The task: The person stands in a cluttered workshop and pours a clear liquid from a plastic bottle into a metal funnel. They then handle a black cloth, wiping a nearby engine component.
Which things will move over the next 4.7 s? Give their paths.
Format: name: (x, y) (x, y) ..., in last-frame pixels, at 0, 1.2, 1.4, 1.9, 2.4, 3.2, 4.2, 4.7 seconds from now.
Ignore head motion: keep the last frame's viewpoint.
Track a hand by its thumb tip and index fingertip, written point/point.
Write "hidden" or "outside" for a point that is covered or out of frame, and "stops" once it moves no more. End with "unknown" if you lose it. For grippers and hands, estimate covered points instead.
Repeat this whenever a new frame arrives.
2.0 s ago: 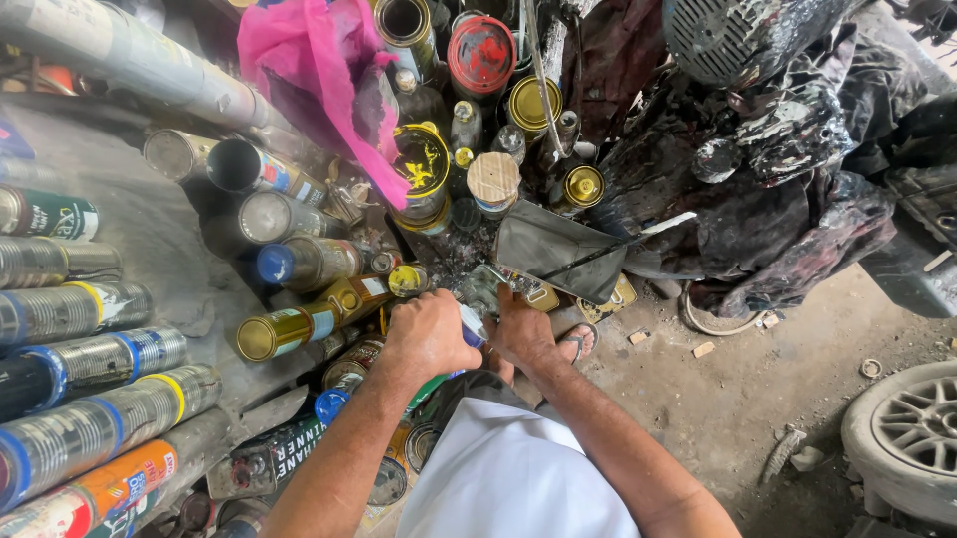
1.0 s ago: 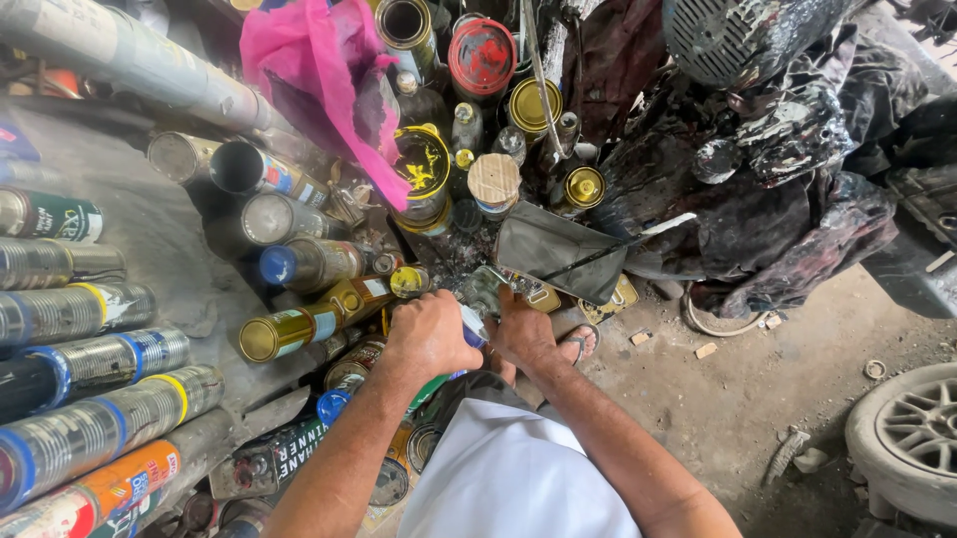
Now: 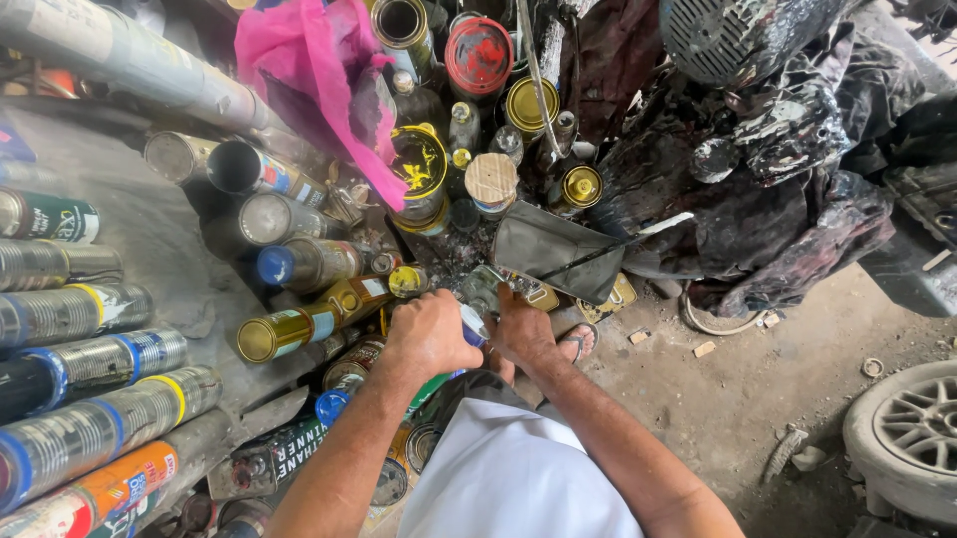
green and white metal can: (461, 333) (463, 330) (464, 330) (464, 330) (463, 330) (440, 289) (462, 250) (462, 250)
clear glass bottle: (481, 290) (481, 289) (482, 289) (482, 290) (481, 289) (494, 289) (517, 320) (494, 331)
left hand: (468, 350)/(440, 310) (469, 350)/(441, 309) (471, 349)/(441, 308) (472, 350)/(441, 308) (472, 350)/(441, 308) (454, 317)/(427, 268) (471, 320)/(449, 284) (490, 365)/(494, 323)
right hand: (486, 320)/(503, 288) (487, 322)/(504, 289) (487, 321)/(505, 288) (488, 321)/(504, 290) (488, 321)/(503, 289) (492, 306)/(511, 277) (524, 344)/(538, 326) (517, 355)/(520, 325)

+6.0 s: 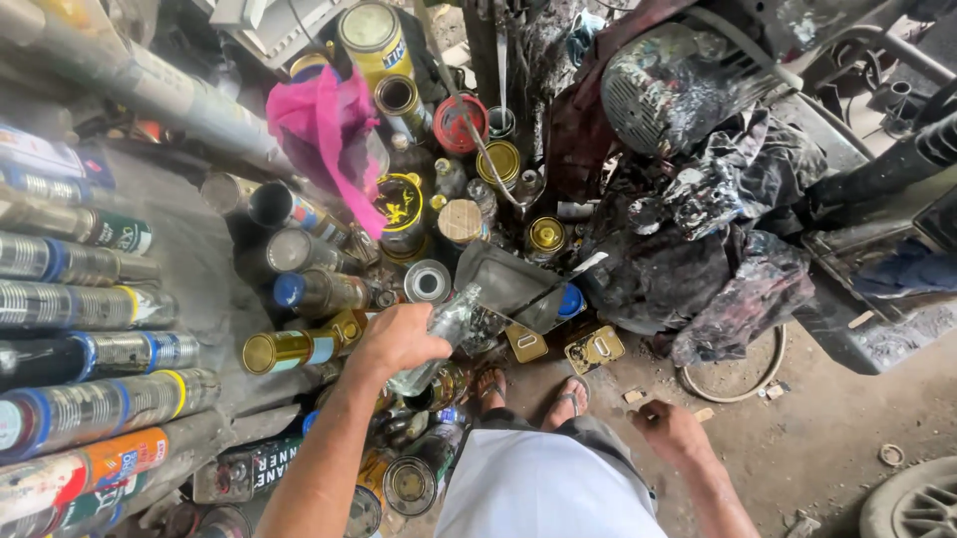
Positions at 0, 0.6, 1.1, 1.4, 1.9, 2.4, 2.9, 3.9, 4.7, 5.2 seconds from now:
clear glass bottle: (438, 338) (435, 324) (437, 319) (441, 316) (438, 317) (435, 313) (439, 310) (436, 316) (414, 374) (429, 384)
green plastic cap: hidden hidden hidden hidden hidden hidden hidden (558, 347) (513, 367) (484, 380)
left hand: (444, 349)/(426, 326) (445, 329)/(431, 304) (450, 324)/(435, 300) (454, 321)/(435, 299) (458, 317)/(440, 298) (456, 315)/(439, 295) (464, 313)/(445, 289) (458, 315)/(432, 310) (418, 383)/(406, 357) (422, 407)/(414, 373)
right hand: (633, 414)/(639, 416) (652, 445)/(658, 455) (664, 466)/(667, 479) (650, 455)/(653, 468) (562, 316)/(565, 343) (552, 313)/(549, 322) (546, 321)/(542, 322) (574, 305)/(554, 325) (511, 366)/(511, 375) (463, 382)/(472, 359)

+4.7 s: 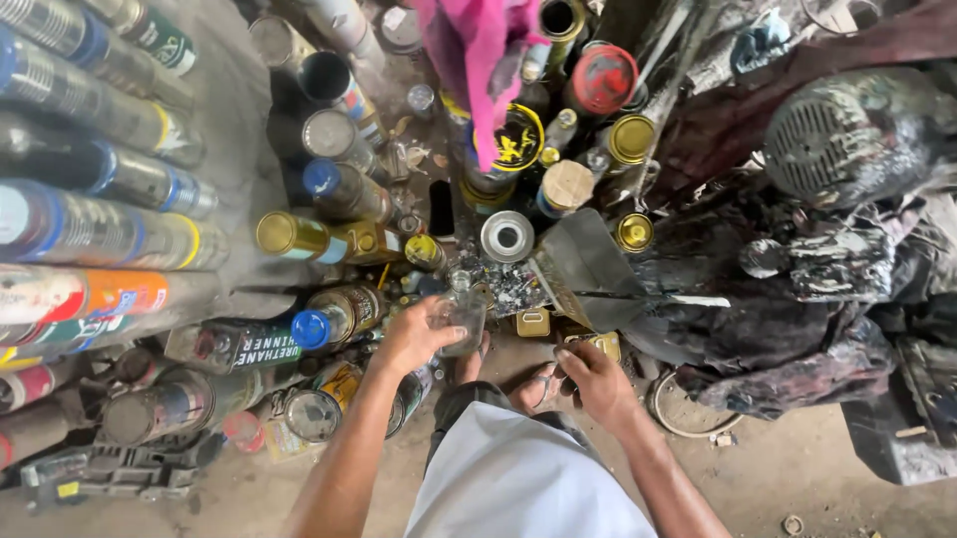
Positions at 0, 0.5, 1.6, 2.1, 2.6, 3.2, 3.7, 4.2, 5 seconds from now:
clear glass bottle: (458, 323) (466, 337) (434, 443) (457, 405) (537, 392) (522, 414) (460, 436) (413, 441) (368, 472)
green plastic cap: (565, 354) (535, 357) hidden hidden (604, 394) (564, 409) (496, 428) (499, 355) (504, 230)
small yellow bottle cap: hidden hidden hidden hidden hidden hidden (477, 425) (433, 421) (354, 446)
left hand: (461, 334)/(452, 302) (452, 357)/(453, 320) (442, 461)/(416, 427) (462, 430)/(441, 396) (522, 414)/(516, 376) (512, 433)/(507, 401) (451, 456)/(444, 430) (411, 473)/(401, 431) (381, 488)/(361, 467)
right hand: (565, 353)/(556, 360) (514, 352)/(525, 331) (627, 234)/(638, 217) (630, 229)/(646, 214) (590, 394)/(588, 374) (548, 417)/(542, 403) (474, 437)/(484, 419) (478, 377)/(479, 370) (492, 250)/(496, 217)

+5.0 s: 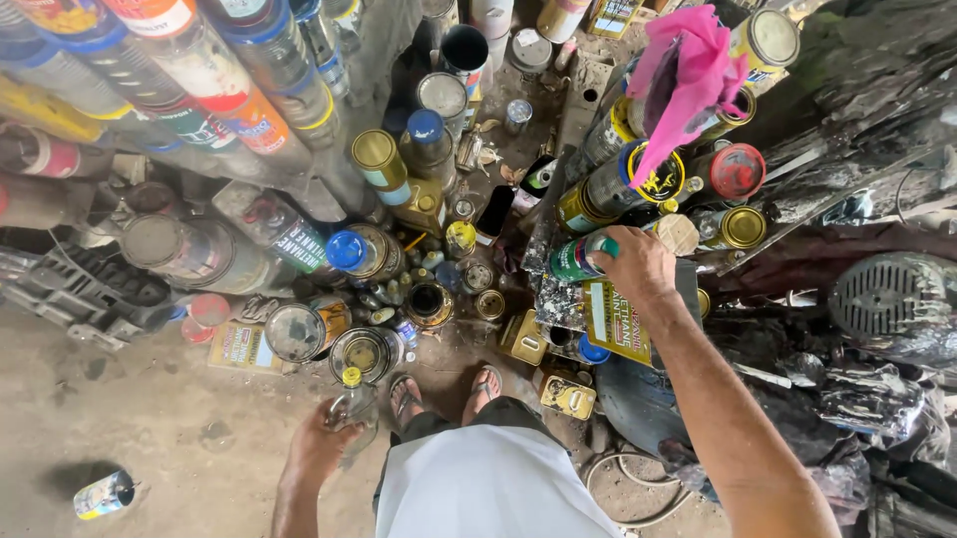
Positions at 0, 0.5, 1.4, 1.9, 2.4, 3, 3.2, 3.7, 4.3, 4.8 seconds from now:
clear glass bottle: (353, 407) (377, 387) (410, 387) (509, 416) (651, 464) (737, 386) (729, 363) (721, 295) (690, 283) (691, 276)
small yellow bottle cap: (351, 377) (385, 361) (431, 368) (539, 413) (690, 480) (769, 395) (765, 376) (745, 297) (704, 277) (704, 270)
left hand: (362, 427)/(346, 399) (382, 411)/(360, 378) (415, 408)/(402, 370) (495, 432)/(504, 393) (627, 476)/(643, 438) (662, 341)/(626, 337) (652, 330)/(627, 340) (620, 328)/(599, 329) (625, 336)/(600, 332) (626, 334)/(601, 335)
right hand: (593, 259)/(609, 234) (613, 265)/(607, 233) (599, 264)/(612, 245) (526, 446)/(538, 404) (639, 481)/(654, 462) (722, 384)/(745, 382) (714, 367)/(735, 369) (702, 297)/(722, 290) (677, 273)/(702, 269) (680, 281)/(704, 270)

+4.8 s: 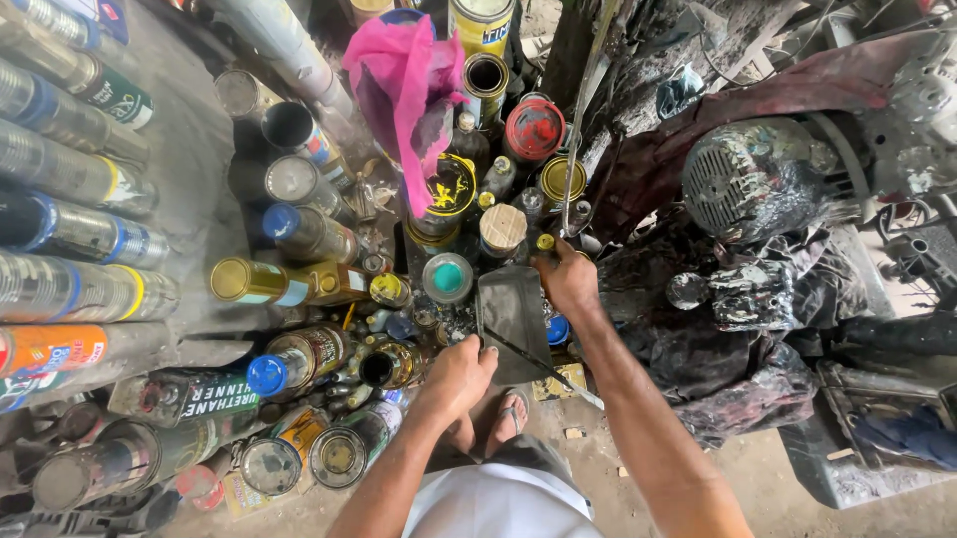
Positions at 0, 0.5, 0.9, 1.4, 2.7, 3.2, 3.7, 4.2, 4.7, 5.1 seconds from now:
paint-stained purple-gray rag: (755, 392) (755, 392) (755, 392) (720, 406) hidden hidden hidden (785, 439) stops
knotted black cloth bundle: hidden hidden hidden hidden outside outside (717, 148) (810, 280) (779, 532) (707, 529)
left hand: (493, 350)/(477, 359) (506, 344)/(491, 354) (514, 342)/(502, 350) (666, 460)/(642, 423) unknown
right hand: (535, 261)/(556, 235) (564, 294)/(545, 300) (622, 377)/(612, 389) (731, 416)/(724, 425) outside unknown

